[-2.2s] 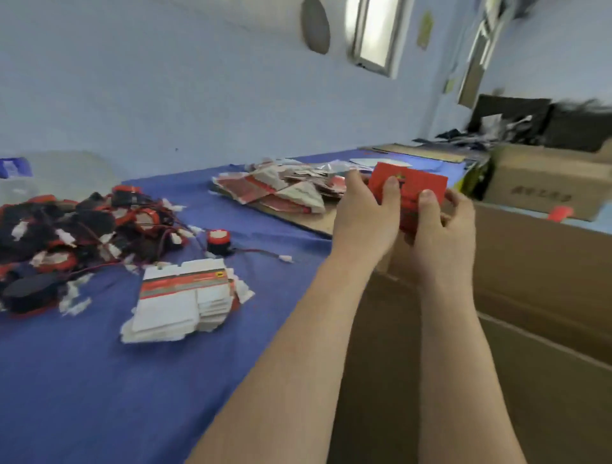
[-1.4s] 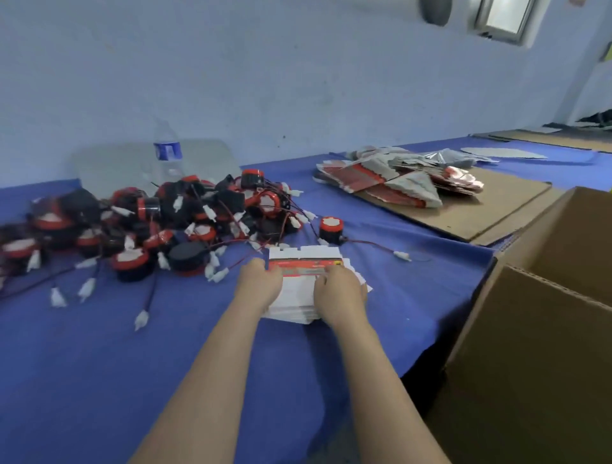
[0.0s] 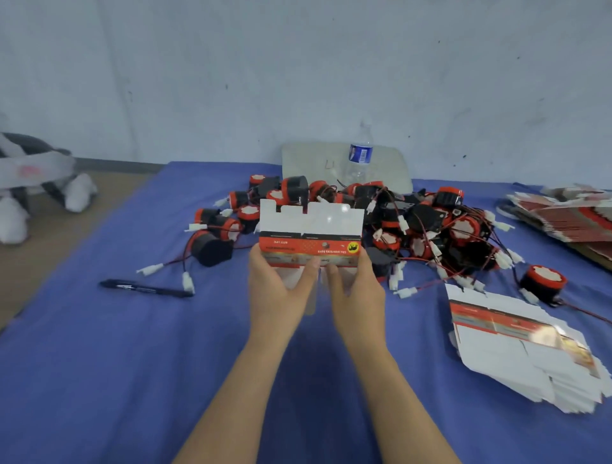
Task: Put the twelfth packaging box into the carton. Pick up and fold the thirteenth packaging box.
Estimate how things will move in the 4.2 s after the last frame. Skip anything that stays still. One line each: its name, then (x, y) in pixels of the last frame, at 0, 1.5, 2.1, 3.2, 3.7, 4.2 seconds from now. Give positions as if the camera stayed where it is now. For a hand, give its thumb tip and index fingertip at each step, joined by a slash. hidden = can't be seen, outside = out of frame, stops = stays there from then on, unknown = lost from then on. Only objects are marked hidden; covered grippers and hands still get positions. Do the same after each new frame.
red printed packaging box: (310, 251) (321, 283) (308, 298) (336, 305) (329, 274) (329, 288)
left hand: (317, 259)/(280, 240) (269, 250)/(274, 277) (273, 246)/(276, 260) (368, 315)/(328, 241) (338, 264)/(318, 243) (332, 266)/(312, 242)
right hand: (330, 261)/(343, 239) (368, 256)/(352, 256) (340, 305)/(330, 296) (345, 286)/(340, 291) (358, 251)/(355, 224) (344, 268)/(344, 240)

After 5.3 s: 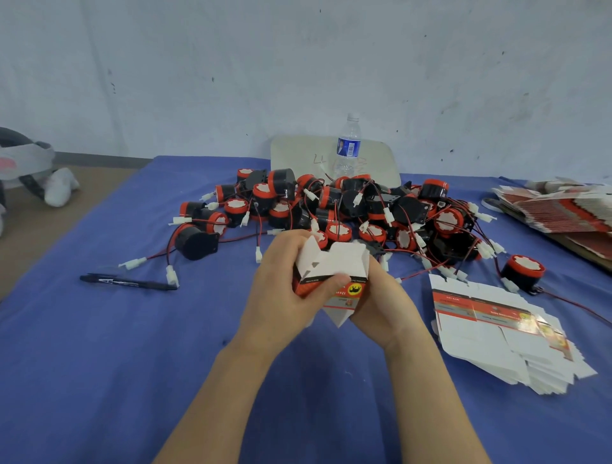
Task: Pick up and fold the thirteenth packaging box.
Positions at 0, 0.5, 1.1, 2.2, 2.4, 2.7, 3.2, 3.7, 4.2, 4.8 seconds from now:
red printed packaging box: (332, 280) (338, 280) (343, 284) (318, 276) (306, 268) (302, 267) (313, 269) (323, 268) (305, 268) (304, 267)
left hand: (347, 272)/(326, 241) (361, 277)/(333, 245) (332, 251)/(336, 247) (304, 273)/(310, 244) (294, 268)/(296, 239) (286, 263)/(290, 230) (284, 263)/(300, 239) (323, 262)/(328, 272) (300, 260)/(274, 235) (295, 266)/(279, 236)
right hand: (348, 245)/(320, 245) (363, 248)/(332, 245) (336, 280)/(325, 254) (324, 270)/(321, 250) (333, 246)/(320, 223) (316, 269)/(313, 235) (321, 271)/(321, 247) (332, 271)/(335, 249) (323, 265)/(315, 246) (310, 268)/(315, 242)

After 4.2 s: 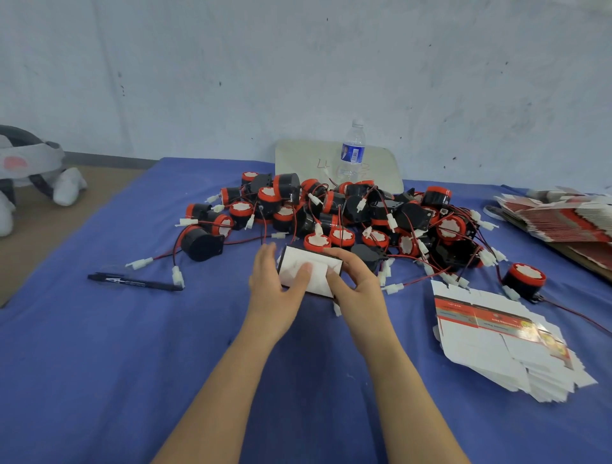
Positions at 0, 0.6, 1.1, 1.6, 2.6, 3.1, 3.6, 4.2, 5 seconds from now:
red printed packaging box: (309, 272) (309, 271) (314, 272) (307, 269) (313, 267) (302, 266) (318, 259) (324, 270) (307, 294)
left hand: (305, 263)/(279, 239) (300, 269)/(285, 240) (316, 281)/(293, 239) (312, 271)/(287, 240) (332, 282)/(290, 242) (337, 283)/(281, 239) (330, 264)/(311, 239) (286, 259)/(285, 253) (263, 275)/(273, 266)
right hand: (327, 269)/(320, 250) (315, 272)/(320, 246) (323, 272)/(328, 245) (321, 278)/(326, 242) (331, 262)/(333, 238) (333, 255)/(324, 240) (343, 256)/(330, 250) (297, 284)/(287, 284) (338, 283)/(336, 265)

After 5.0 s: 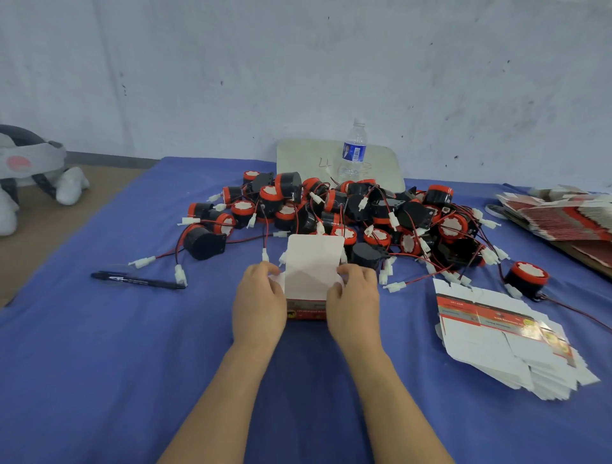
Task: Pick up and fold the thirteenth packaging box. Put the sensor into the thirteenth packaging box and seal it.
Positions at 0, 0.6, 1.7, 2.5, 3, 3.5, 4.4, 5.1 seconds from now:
black and red wired sensor: (367, 255) (367, 255) (367, 255) (362, 256) (355, 258) (402, 240) (299, 283) (300, 288)
left hand: (265, 274)/(275, 264) (268, 283)/(279, 273) (280, 253)/(280, 260) (278, 249)/(272, 239) (281, 249)/(261, 245) (275, 267)/(283, 259) (284, 266)/(283, 255) (298, 275)/(256, 248)
right hand: (340, 281)/(338, 263) (346, 270)/(336, 262) (320, 258)/(315, 259) (366, 268)/(375, 241) (351, 269)/(371, 249) (386, 230)/(415, 223) (307, 257)/(320, 271) (342, 212)/(339, 201)

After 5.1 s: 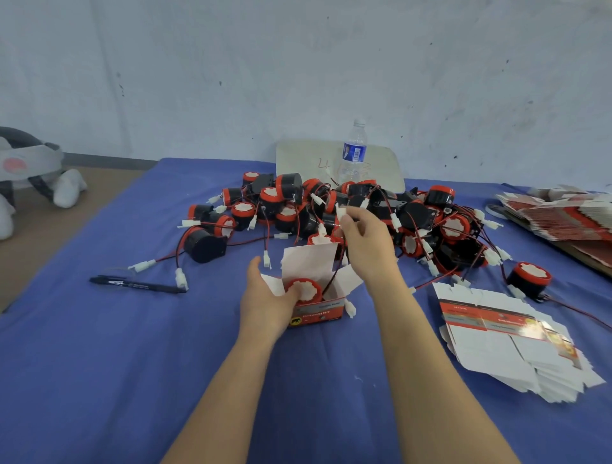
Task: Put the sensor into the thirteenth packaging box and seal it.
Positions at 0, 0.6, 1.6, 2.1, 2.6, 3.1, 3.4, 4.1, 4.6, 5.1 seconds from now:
left hand: (301, 278)/(257, 250) (299, 278)/(261, 251) (300, 279)/(262, 249) (300, 279)/(261, 249) (300, 280)/(264, 247) (300, 280)/(264, 247) (312, 282)/(290, 252) (299, 283)/(291, 263) (298, 281)/(290, 245) (325, 277)/(313, 277)
right hand: (345, 214)/(342, 203) (324, 270)/(326, 254) (325, 271)/(319, 271) (341, 262)/(340, 262) (320, 264)/(335, 286) (332, 280)/(334, 268) (332, 282)/(360, 241) (316, 283)/(325, 282) (326, 280)/(327, 278) (327, 291)/(321, 263)

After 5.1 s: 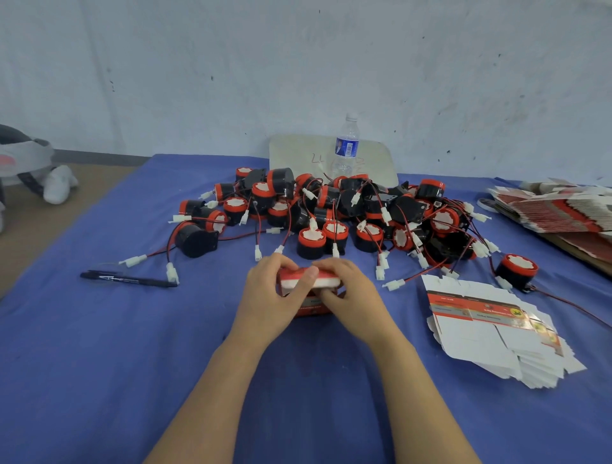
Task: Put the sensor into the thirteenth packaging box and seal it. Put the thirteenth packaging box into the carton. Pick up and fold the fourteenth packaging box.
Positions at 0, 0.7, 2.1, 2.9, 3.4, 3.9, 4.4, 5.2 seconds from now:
red printed packaging box: (309, 291) (307, 293) (323, 254) hidden hidden hidden hidden hidden
red printed packaging box: (476, 320) (476, 320) (476, 320) (476, 320) (469, 319) (432, 256) (296, 232) (307, 248)
left hand: (314, 270)/(303, 270) (308, 283)/(310, 262) (310, 239)/(292, 212) outside (449, 292)/(436, 284) (407, 241)/(411, 236) (307, 241)/(273, 228) (299, 255)/(278, 241)
right hand: (316, 284)/(311, 256) (317, 285)/(309, 266) (336, 247)/(337, 231) unknown

